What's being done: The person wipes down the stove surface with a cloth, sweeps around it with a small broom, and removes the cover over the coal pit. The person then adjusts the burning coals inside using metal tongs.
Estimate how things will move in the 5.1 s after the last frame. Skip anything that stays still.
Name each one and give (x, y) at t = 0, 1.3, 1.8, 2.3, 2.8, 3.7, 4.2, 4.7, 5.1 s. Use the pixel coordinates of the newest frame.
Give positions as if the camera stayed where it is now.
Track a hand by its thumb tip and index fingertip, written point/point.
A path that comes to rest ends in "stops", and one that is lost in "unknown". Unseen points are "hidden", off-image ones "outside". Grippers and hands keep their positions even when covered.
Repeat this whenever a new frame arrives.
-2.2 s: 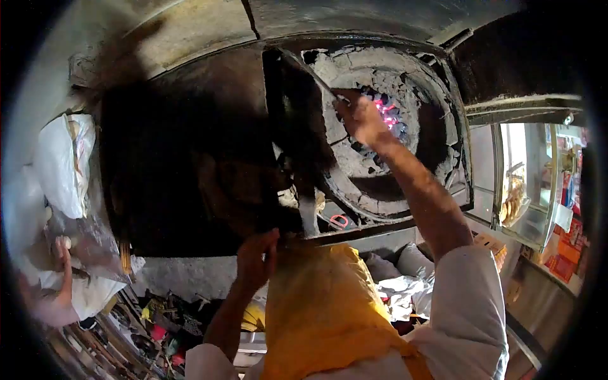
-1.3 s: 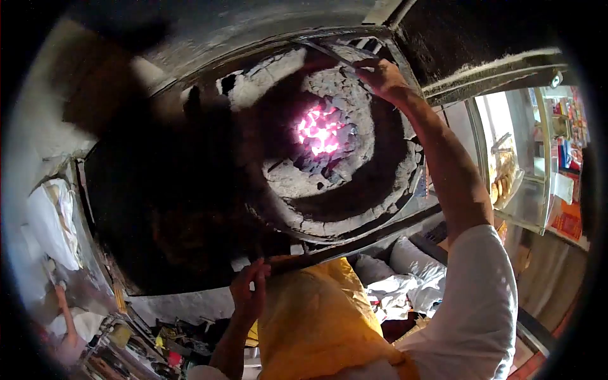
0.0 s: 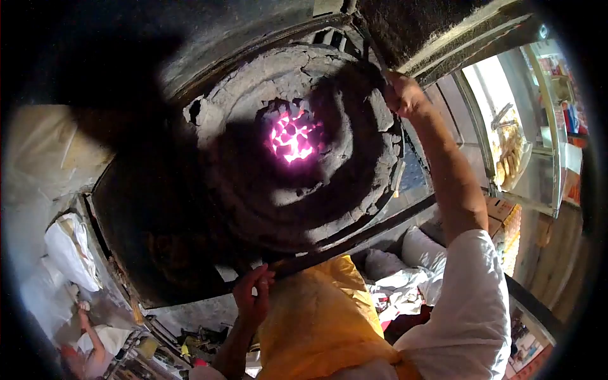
long slotted metal spatula: (373, 52) (204, 100) (335, 41) (376, 44) (383, 68) (376, 312) (334, 358) (289, 351) (274, 344)
left hand: (264, 279)/(265, 266) (213, 294)/(214, 283) (239, 284)/(241, 273) (256, 291)/(255, 279) (244, 300)/(246, 288) (245, 344)/(252, 336) (271, 376)/(276, 372) (224, 351)/(228, 347) (209, 342)/(212, 335)
right hand: (385, 76)/(387, 81) (227, 106)/(226, 101) (365, 56)/(365, 51) (392, 64)/(389, 61) (397, 93)/(398, 87) (355, 340)/(357, 338) (323, 375)/(325, 375) (284, 367)/(285, 367) (276, 366)/(277, 364)

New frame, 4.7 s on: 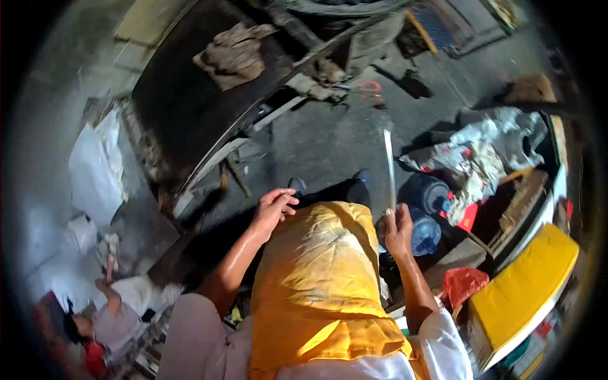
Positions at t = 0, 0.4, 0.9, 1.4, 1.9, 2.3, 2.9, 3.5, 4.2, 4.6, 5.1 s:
long slotted metal spatula: (390, 168) (368, 148) (374, 163) (374, 149) (351, 158) (393, 170) (333, 130) (382, 170) (387, 179) (432, 183) (456, 236)
dirty brown cloth: (233, 56) (233, 56) (233, 56) (239, 51) (321, 74) (316, 78) (301, 95) (215, 113) (311, 43) (327, 43) (313, 50)
left hand: (289, 194)/(295, 192) (266, 161)/(270, 156) (296, 145)/(299, 141) (243, 57)/(237, 34) (346, 112)/(350, 84) (308, 77)/(312, 71) (276, 98)/(294, 89) (174, 130)/(193, 114) (287, 35)/(279, 27) (325, 61)/(319, 34) (388, 167)/(389, 170)
right hand: (388, 211)/(389, 215) (377, 202)/(379, 199) (367, 200)/(368, 201) (370, 197)/(370, 192) (365, 204)/(367, 193) (397, 215)/(399, 218) (354, 172)/(352, 181) (391, 201)/(381, 212) (393, 220)/(384, 228) (413, 219)/(403, 219) (427, 255)/(417, 259)

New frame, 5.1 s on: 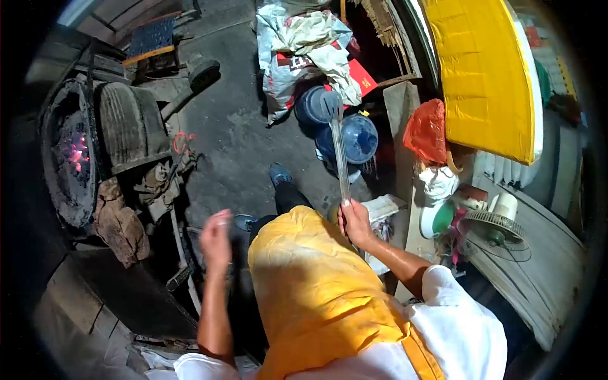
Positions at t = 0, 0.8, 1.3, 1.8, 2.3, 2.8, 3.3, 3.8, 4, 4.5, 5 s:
long slotted metal spatula: (341, 157) (400, 216) (427, 241) (422, 263) (421, 245) hidden hidden hidden hidden hidden hidden
red-handled iron fire tongs: (172, 169) (172, 169) (172, 169) (172, 169) (172, 169) (172, 169) (172, 169) (173, 169) (173, 173) (265, 139) (160, 82)
left hand: (222, 220)/(227, 214) (235, 204)/(255, 194) (223, 271)/(226, 270) (235, 273)/(235, 274) (229, 279)/(229, 277) (222, 280)/(224, 279) (240, 270)/(245, 269) (285, 294)/(288, 292) (288, 296)/(289, 294) (275, 285)/(277, 285) (259, 275)/(259, 274)
right hand: (344, 201)/(341, 214) (375, 250)/(369, 259) (398, 253)/(391, 256) (403, 260)/(398, 261) (348, 264)/(347, 261) (357, 210)/(358, 204) (294, 114)/(295, 109) (180, 149)/(168, 152) (175, 159)/(166, 163) (274, 127)/(275, 130) (191, 119)/(186, 99)

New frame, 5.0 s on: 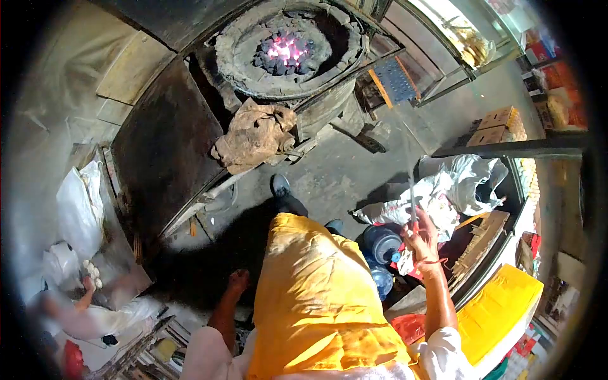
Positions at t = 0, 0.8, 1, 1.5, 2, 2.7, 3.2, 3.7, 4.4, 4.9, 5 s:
red-handled iron fire tongs: (411, 180) (307, 84) (310, 79) (337, 65) (337, 65) (338, 63) (330, 58) (311, 47) (312, 59) (329, 69) (332, 67)
left hand: (247, 272)/(245, 271) (237, 234)/(241, 235) (243, 227)/(245, 230) (241, 227)/(245, 232) (235, 224)/(238, 226) (237, 217)/(240, 219) (235, 209)/(238, 214) (232, 217)/(237, 221) (230, 216)/(233, 219) (237, 214)/(240, 218) (237, 213)/(239, 217)
right hand: (407, 232)/(409, 213) (321, 108)/(332, 107) (330, 106)/(337, 106) (369, 92)/(380, 85) (369, 86)/(374, 72) (372, 86)/(379, 81) (362, 83)/(368, 77) (327, 55)/(332, 45) (332, 73)/(325, 58) (361, 88)/(357, 73) (368, 88)/(365, 75)

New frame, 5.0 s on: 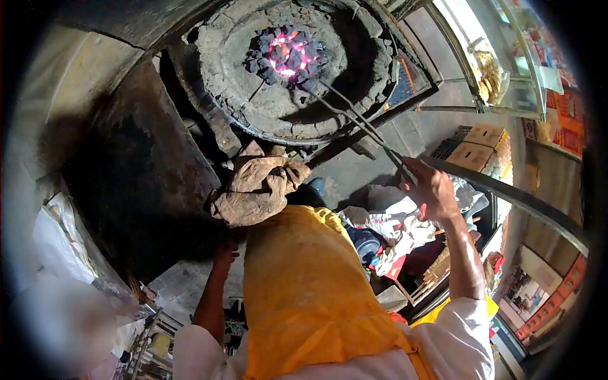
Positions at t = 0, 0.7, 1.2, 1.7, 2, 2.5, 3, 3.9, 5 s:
red-handled iron fire tongs: (371, 131) (367, 118) (320, 128) (346, 123) (349, 129) (343, 120) (300, 106) (347, 130) (314, 52)
right hand: (410, 186)/(409, 162) (395, 179)/(396, 155) (349, 172)/(350, 144) (383, 172)/(379, 146) (389, 188)/(391, 162) (373, 178)/(377, 154) (323, 148)/(326, 123) (385, 191)/(389, 168) (340, 84)/(345, 67)

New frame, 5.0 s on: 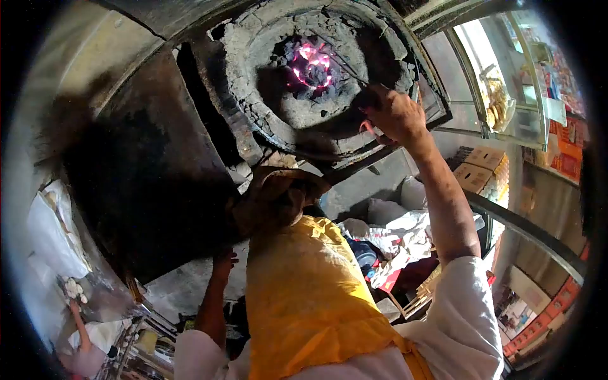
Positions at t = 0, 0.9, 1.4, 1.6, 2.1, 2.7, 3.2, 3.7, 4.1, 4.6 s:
red-handled iron fire tongs: (350, 71) (341, 54) (350, 84) (359, 90) (338, 50) (381, 106) (376, 107) (325, 67) (360, 92) (387, 133)
right hand: (372, 107)/(377, 91) (364, 79)/(369, 71) (387, 129)/(383, 113) (393, 136)/(391, 113) (376, 87)/(379, 72) (409, 154)/(412, 130) (395, 154)/(399, 132) (352, 101)/(360, 90) (389, 155)/(392, 134) (406, 198)/(412, 177)

